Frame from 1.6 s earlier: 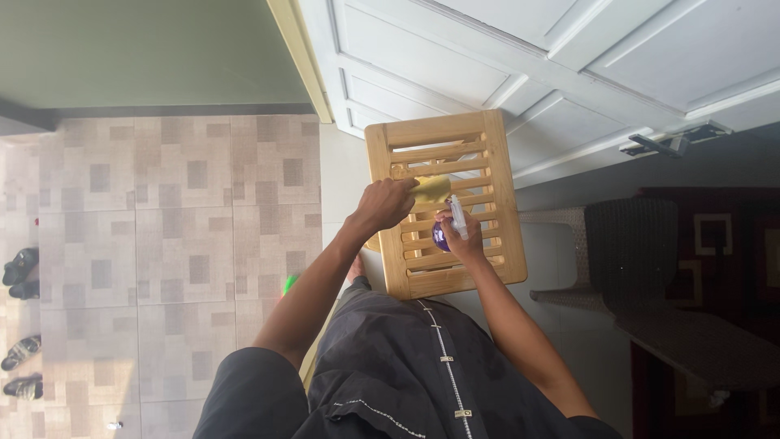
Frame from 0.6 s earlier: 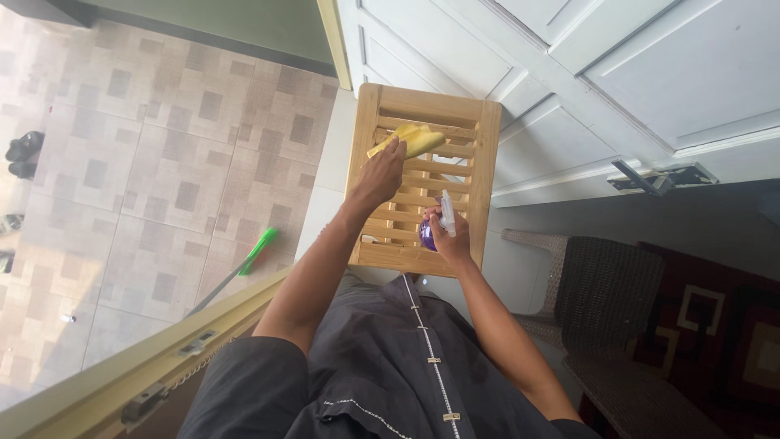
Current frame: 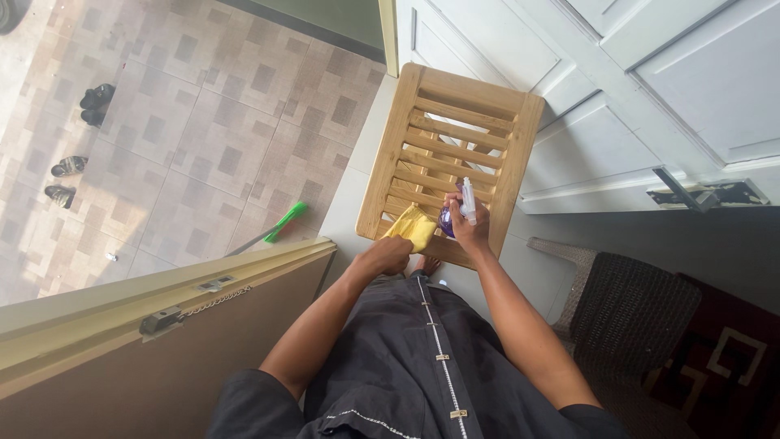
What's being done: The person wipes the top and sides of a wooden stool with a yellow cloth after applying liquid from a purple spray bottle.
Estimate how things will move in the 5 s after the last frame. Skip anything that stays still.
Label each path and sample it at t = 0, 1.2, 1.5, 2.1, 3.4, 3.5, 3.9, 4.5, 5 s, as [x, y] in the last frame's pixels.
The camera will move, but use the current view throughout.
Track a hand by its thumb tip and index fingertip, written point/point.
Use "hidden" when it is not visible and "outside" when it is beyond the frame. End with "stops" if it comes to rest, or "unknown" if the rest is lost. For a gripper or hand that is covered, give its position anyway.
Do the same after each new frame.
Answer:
yellow cloth: [412, 228] [429, 178] [439, 190] [431, 194] [418, 180] [418, 174] [412, 100] [405, 189] [442, 170]
purple spray bottle: [455, 215] [503, 264] [544, 268] [532, 265] [437, 240] [432, 236] [432, 234] [440, 224] [453, 229]
left hand: [402, 253]/[402, 253] [414, 202]/[417, 187] [432, 216]/[425, 205] [450, 234]/[414, 222] [456, 245]/[428, 227] [450, 242]/[423, 227] [453, 223]/[412, 222] [444, 216]/[424, 196] [454, 208]/[435, 194]
right hand: [453, 202]/[451, 197] [504, 242]/[500, 237] [538, 243]/[535, 236] [521, 246]/[515, 224] [413, 216]/[414, 164] [422, 209]/[414, 163] [427, 126]/[420, 92] [423, 185]/[405, 184] [467, 170]/[437, 165]

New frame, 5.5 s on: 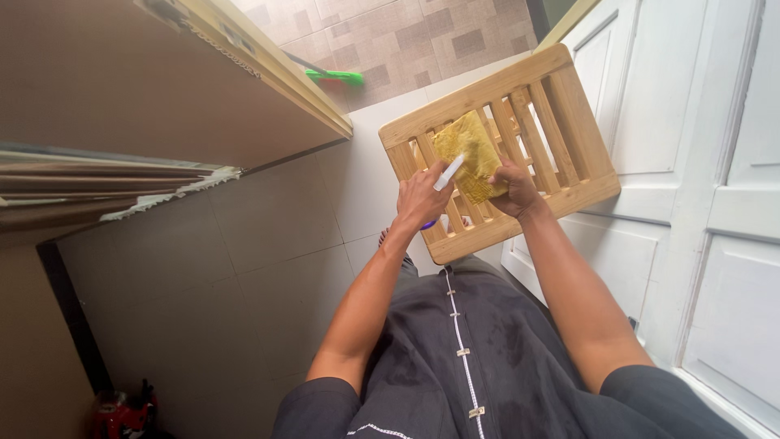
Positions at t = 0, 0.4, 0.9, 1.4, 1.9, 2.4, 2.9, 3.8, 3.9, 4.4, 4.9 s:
yellow cloth: [470, 155] [508, 124] [477, 115] [553, 90] [569, 95] [478, 132] [566, 70] [520, 153] [517, 157] stops
purple spray bottle: [435, 202] [439, 192] [435, 190] [436, 191] [439, 190] [438, 189] [436, 186] [436, 187] stops
left hand: [450, 182]/[447, 171] [454, 177]/[448, 158] [449, 190]/[440, 163] [450, 190]/[445, 175] [452, 189]/[446, 174] [452, 188]/[446, 174] [452, 186]/[445, 171] [450, 189]/[443, 173] [449, 191]/[442, 175] [448, 187]/[441, 171] [451, 189]/[438, 156]
right hand: [492, 178]/[472, 152] [509, 151]/[506, 125] [478, 135]/[478, 107] [533, 111]/[556, 81] [559, 128]/[571, 100] [484, 156]/[471, 137] [547, 94]/[567, 60] [525, 183]/[514, 157] [523, 185]/[512, 160] [511, 187]/[507, 160] [513, 185]/[513, 160]

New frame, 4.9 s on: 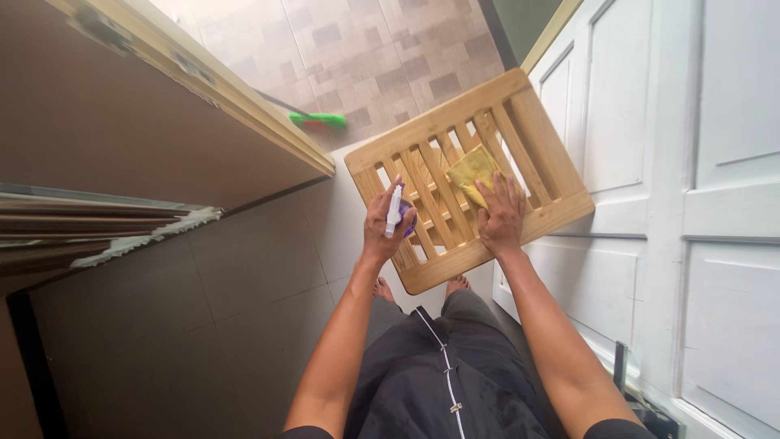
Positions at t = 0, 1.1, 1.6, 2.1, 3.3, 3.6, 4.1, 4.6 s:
yellow cloth: [479, 174] [547, 131] [479, 108] [436, 161] [563, 82] [439, 153] [494, 140] [459, 141]
purple spray bottle: [400, 213] [411, 214] [398, 201] [388, 204] [392, 204] [390, 202] [408, 202] [410, 202]
left hand: [415, 210]/[398, 175] [424, 211]/[421, 177] [410, 195]/[400, 163] [402, 194]/[392, 166] [404, 195]/[396, 165] [405, 195]/[397, 167] [419, 195]/[415, 157] [424, 188]/[427, 169]
right hand: [482, 205]/[479, 179] [526, 161]/[541, 142] [483, 136]/[492, 111] [457, 171]/[439, 163] [570, 117]/[576, 91] [446, 178]/[440, 151] [513, 147]/[507, 136] [469, 155]/[466, 137]

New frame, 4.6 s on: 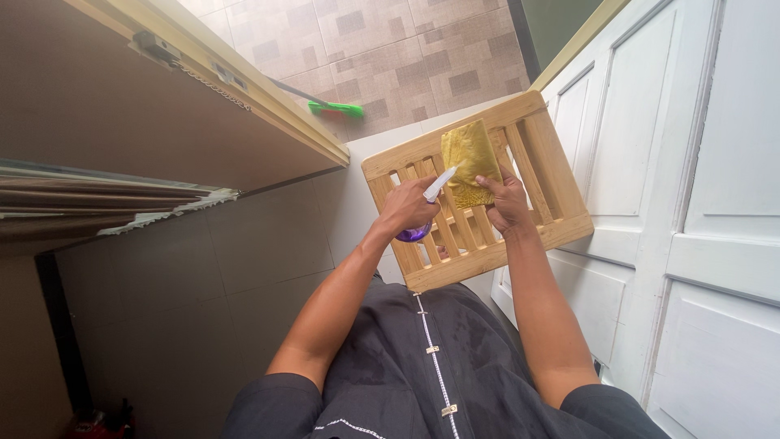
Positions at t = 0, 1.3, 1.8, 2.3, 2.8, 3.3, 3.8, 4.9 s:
yellow cloth: [470, 163] [506, 140] [434, 156] [521, 167] [469, 168] [484, 190] [451, 185] [545, 209]
purple spray bottle: [419, 216] [408, 232] [404, 234] [405, 238] [407, 233] [406, 238] [402, 246] [398, 235]
left hand: [433, 205]/[437, 187] [418, 235]/[417, 222] [416, 234]/[416, 221] [417, 236]/[417, 222] [417, 232]/[415, 218] [423, 249]/[405, 212] [414, 263]/[398, 227] [430, 282]/[412, 267]
right hand: [478, 178]/[477, 160] [537, 154]/[523, 135] [441, 184]/[430, 164] [552, 175]/[543, 165] [470, 205]/[463, 176] [494, 207]/[495, 188] [453, 221]/[441, 198] [554, 212]/[555, 191]

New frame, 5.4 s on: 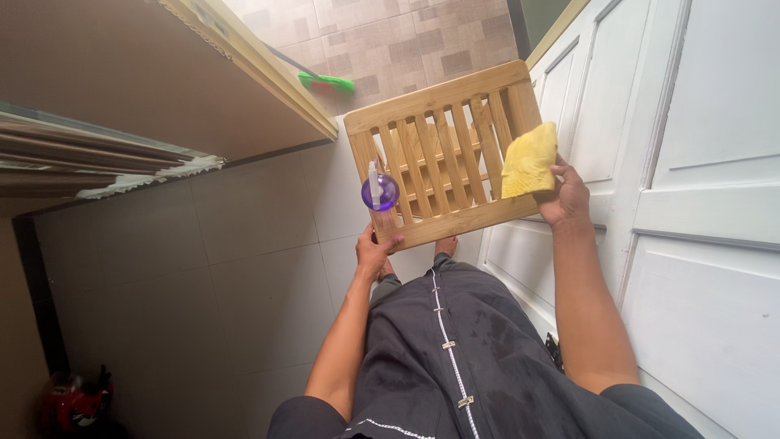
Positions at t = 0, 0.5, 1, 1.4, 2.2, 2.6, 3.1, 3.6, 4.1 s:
yellow cloth: [530, 161] [563, 129] [529, 160] [504, 170] [448, 176] [449, 214] [462, 221] [443, 156] [468, 139]
purple spray bottle: [379, 191] [379, 191] [379, 191] [379, 191] [379, 176] [374, 180] [365, 183] [378, 179] [384, 170]
left hand: [402, 237]/[387, 219] [385, 231]/[370, 211] [388, 229]/[371, 211] [390, 217]/[346, 183] [396, 188]/[372, 161] [397, 192]/[369, 162] [389, 190]/[364, 143] [388, 180]/[396, 145] [394, 171]/[407, 142]
right hand: [555, 167]/[548, 147] [571, 129]/[574, 117] [510, 191]/[513, 158] [511, 167]/[511, 148] [450, 209]/[434, 183] [458, 240]/[438, 220] [469, 235]/[474, 214] [453, 163]/[452, 148] [466, 154]/[476, 138]

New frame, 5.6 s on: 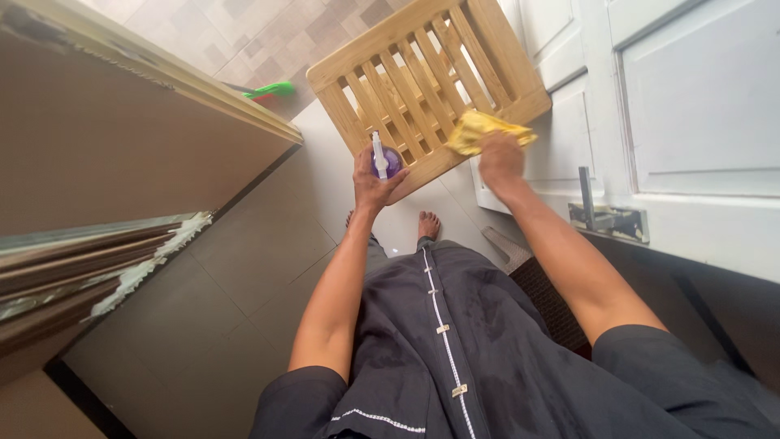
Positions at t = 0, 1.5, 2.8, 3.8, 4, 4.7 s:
yellow cloth: [485, 132] [469, 114] [490, 112] [435, 112] [441, 95] [422, 9]
purple spray bottle: [384, 161] [389, 173] [390, 172] [389, 170] [389, 171] [373, 122]
left hand: [406, 171]/[375, 142] [410, 190]/[384, 156] [410, 191]/[384, 153] [412, 183]/[382, 147] [411, 184]/[382, 150] [397, 132]/[369, 101]
right hand: [482, 143]/[474, 139] [450, 145]/[459, 117] [510, 121]/[523, 100] [443, 122]/[445, 103] [450, 106]/[458, 85] [427, 37]/[425, 8]

